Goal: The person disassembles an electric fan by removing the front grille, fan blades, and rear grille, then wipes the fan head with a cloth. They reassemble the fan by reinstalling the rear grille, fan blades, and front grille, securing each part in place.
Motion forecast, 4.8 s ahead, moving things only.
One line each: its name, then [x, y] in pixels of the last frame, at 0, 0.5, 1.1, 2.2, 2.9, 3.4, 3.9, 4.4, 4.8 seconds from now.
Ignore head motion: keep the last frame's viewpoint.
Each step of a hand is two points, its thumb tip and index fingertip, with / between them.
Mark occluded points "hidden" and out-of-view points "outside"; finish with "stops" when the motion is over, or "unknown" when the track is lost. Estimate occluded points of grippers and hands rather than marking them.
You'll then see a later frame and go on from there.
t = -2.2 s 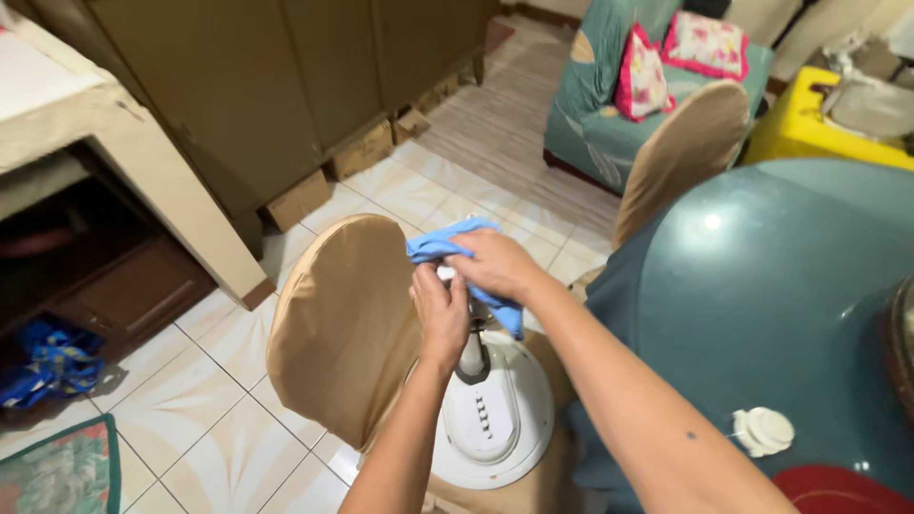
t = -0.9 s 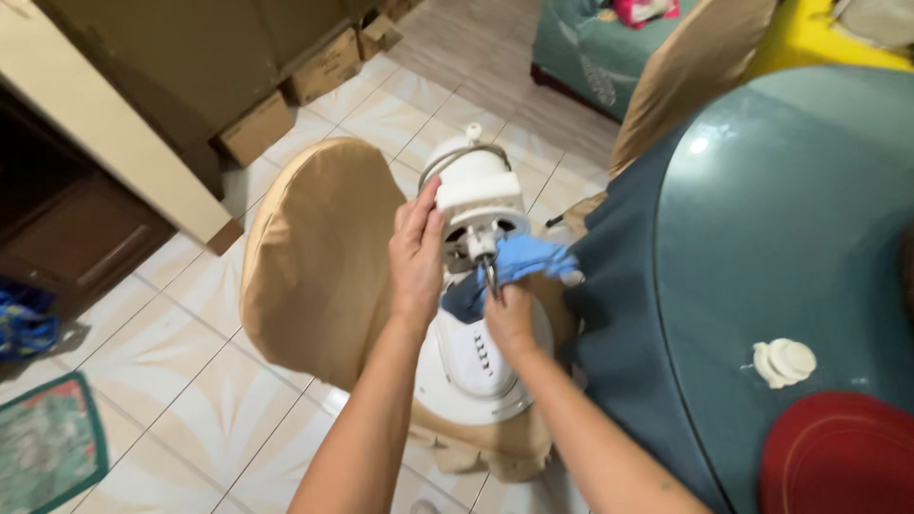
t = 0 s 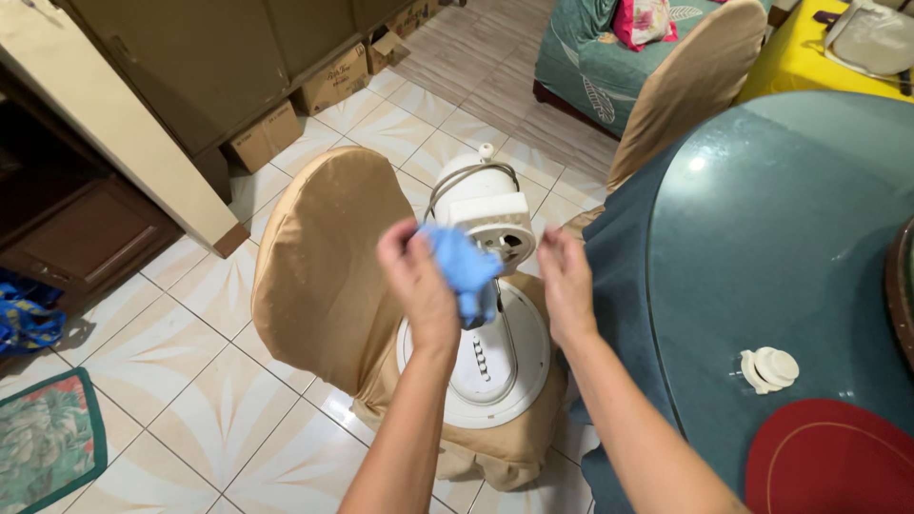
blue cleaning cloth: [464, 267] [399, 192] [456, 189] [608, 333] outside outside stops
left hand: [428, 242]/[419, 231] [412, 211]/[408, 186] [426, 222]/[447, 206] [595, 315]/[577, 297] outside [839, 385]/[810, 401] [892, 311]/[867, 288] [872, 286]/[830, 257] [876, 283]/[864, 260]
right hand: [538, 255]/[539, 241] [518, 230]/[524, 205] [522, 237]/[527, 215] [611, 323]/[588, 316] outside [896, 441]/[912, 448] outside outside outside

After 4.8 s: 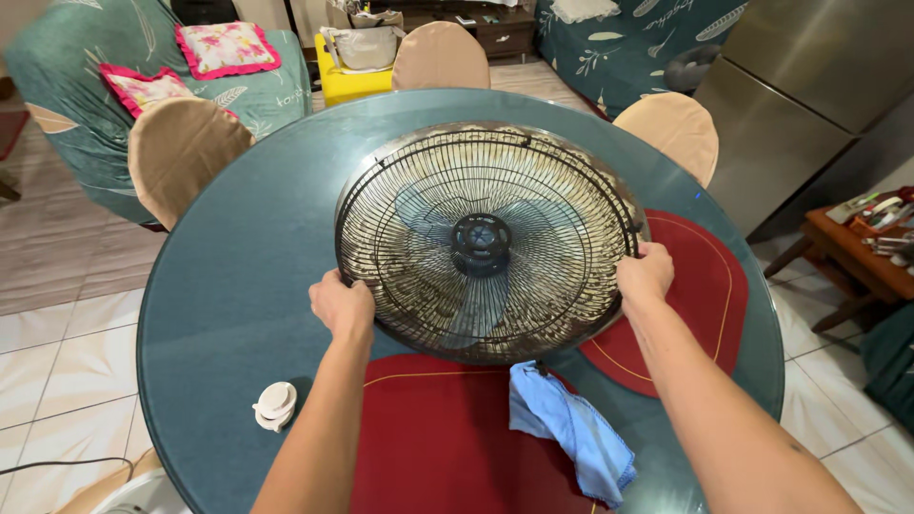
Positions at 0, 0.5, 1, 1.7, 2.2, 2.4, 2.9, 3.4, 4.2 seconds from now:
black wire rear fan grille: [481, 237] [477, 205] [365, 159] [83, 288] outside outside outside outside outside
left hand: [356, 284]/[344, 271] [340, 266]/[330, 252] [191, 269]/[161, 250] outside unknown
right hand: [627, 258]/[634, 246] [638, 226]/[642, 221] [550, 202]/[559, 193] [370, 243]/[349, 260] [260, 342]/[240, 367] [236, 362]/[217, 386] [204, 408]/[192, 422] [179, 398]/[174, 417] [137, 365]/[137, 385]

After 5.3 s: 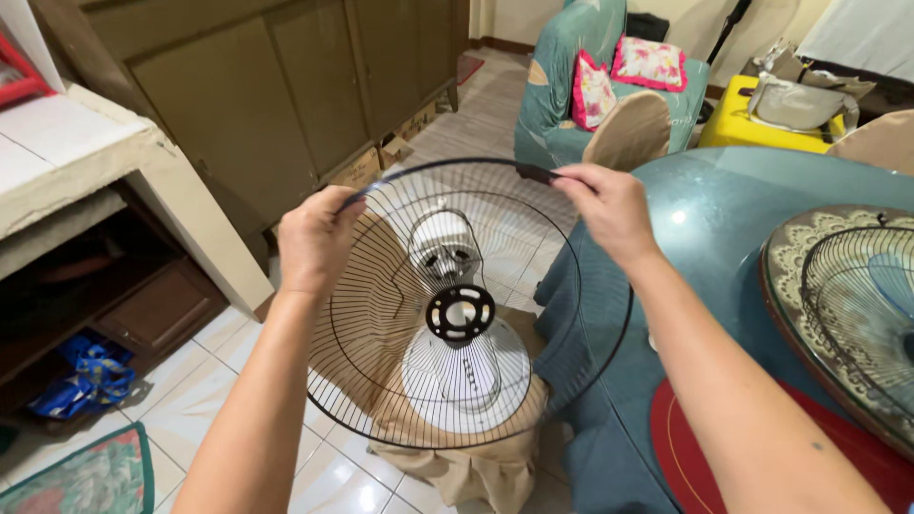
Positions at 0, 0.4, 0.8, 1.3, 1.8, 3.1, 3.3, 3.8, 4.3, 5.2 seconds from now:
black wire rear fan grille: [460, 313] [464, 312] [468, 299] [467, 286] [445, 307] [449, 282] stops
left hand: [362, 203]/[356, 197] [372, 211]/[362, 206] [314, 296]/[289, 292] [316, 323]/[325, 322] [286, 320]/[297, 319] [308, 304]/[316, 299] stops
right hand: [565, 184]/[562, 176] [612, 255]/[603, 260] [620, 258]/[611, 264] [622, 257]/[615, 262] [604, 292]/[587, 297] [603, 271]/[590, 274] [602, 269]/[589, 271] stops

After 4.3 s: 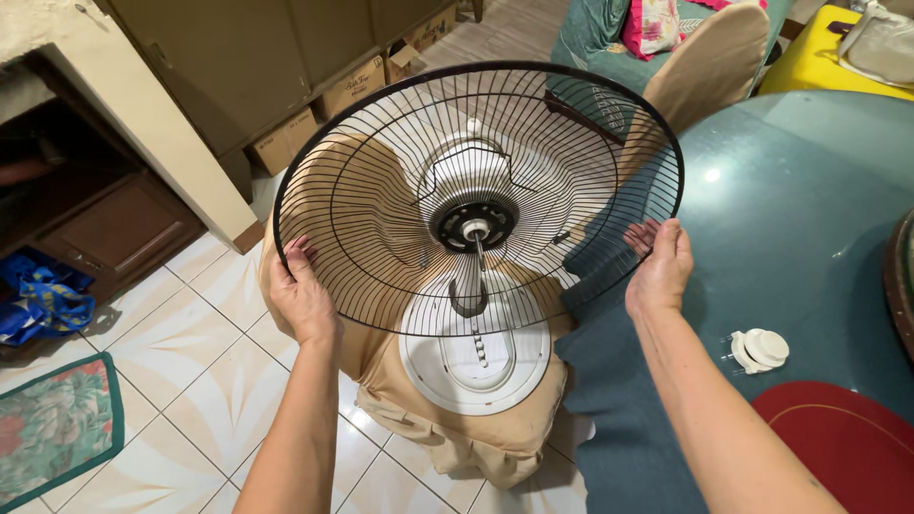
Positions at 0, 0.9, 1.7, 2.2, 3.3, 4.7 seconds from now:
left hand: [292, 247]/[305, 239] [291, 250]/[304, 243] [455, 275]/[457, 289] [462, 235]/[482, 266] [454, 222]/[463, 234] [458, 224]/[476, 232]
right hand: [676, 218]/[655, 219] [675, 224]/[651, 221] [677, 225]/[653, 226] [680, 227]/[656, 227] [604, 273]/[642, 270] [531, 211]/[520, 224]

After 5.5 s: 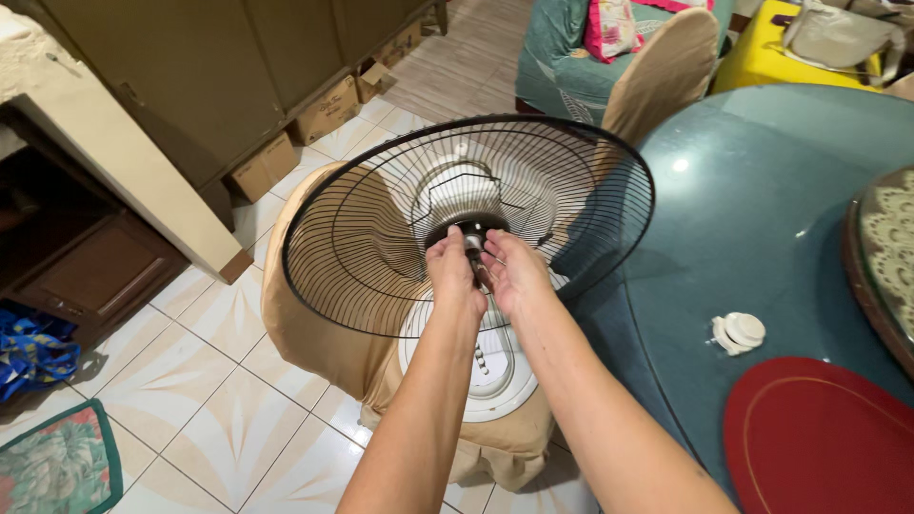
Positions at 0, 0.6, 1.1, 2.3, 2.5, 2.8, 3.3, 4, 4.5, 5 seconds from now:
white round blade cap: [744, 330] [744, 330] [744, 330] [635, 279] [547, 285] [478, 282] [498, 281] [636, 302] [754, 312] [764, 335]
white plastic ring nut: [730, 338] [730, 338] [730, 338] [730, 338] [730, 338] [730, 338] [730, 338] [730, 338] [740, 302] [729, 304]
left hand: [451, 230]/[456, 238] [452, 227]/[463, 236] [647, 281]/[645, 270] [606, 275]/[608, 273] [525, 277]/[529, 277] [439, 277]/[449, 281] [451, 281]/[457, 287] [605, 307]/[608, 299] [699, 309]/[693, 290] [682, 306]/[680, 296]
right hand: [498, 234]/[492, 234] [522, 239]/[523, 244] [698, 272]/[702, 261] [615, 294]/[620, 272] [534, 295]/[546, 280] [472, 287]/[493, 284] [489, 289]/[514, 289] [621, 311]/[637, 295] [738, 318]/[763, 299] [696, 323]/[710, 296]

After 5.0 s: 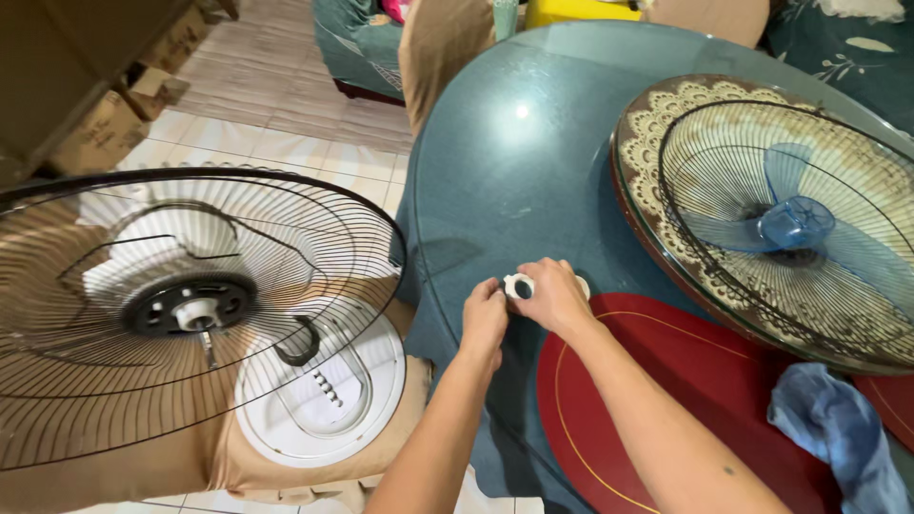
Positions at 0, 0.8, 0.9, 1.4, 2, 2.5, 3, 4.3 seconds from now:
white plastic ring nut: [520, 287] [278, 324] [255, 322] [228, 329] [227, 315] [228, 318] [220, 317] [228, 317]
left hand: [501, 288]/[502, 276] [266, 337]/[284, 324] [237, 341]/[255, 328] [205, 349]/[213, 342] [205, 334]/[211, 324] [200, 325]/[217, 328] [202, 325]/[212, 326] [215, 326]/[216, 337]
right hand: [516, 303]/[523, 271] [276, 339]/[284, 303] [257, 337]/[277, 306] [217, 339]/[259, 309] [205, 323]/[252, 315] [224, 319]/[254, 315] [243, 309]/[260, 310] [252, 305]/[267, 312]

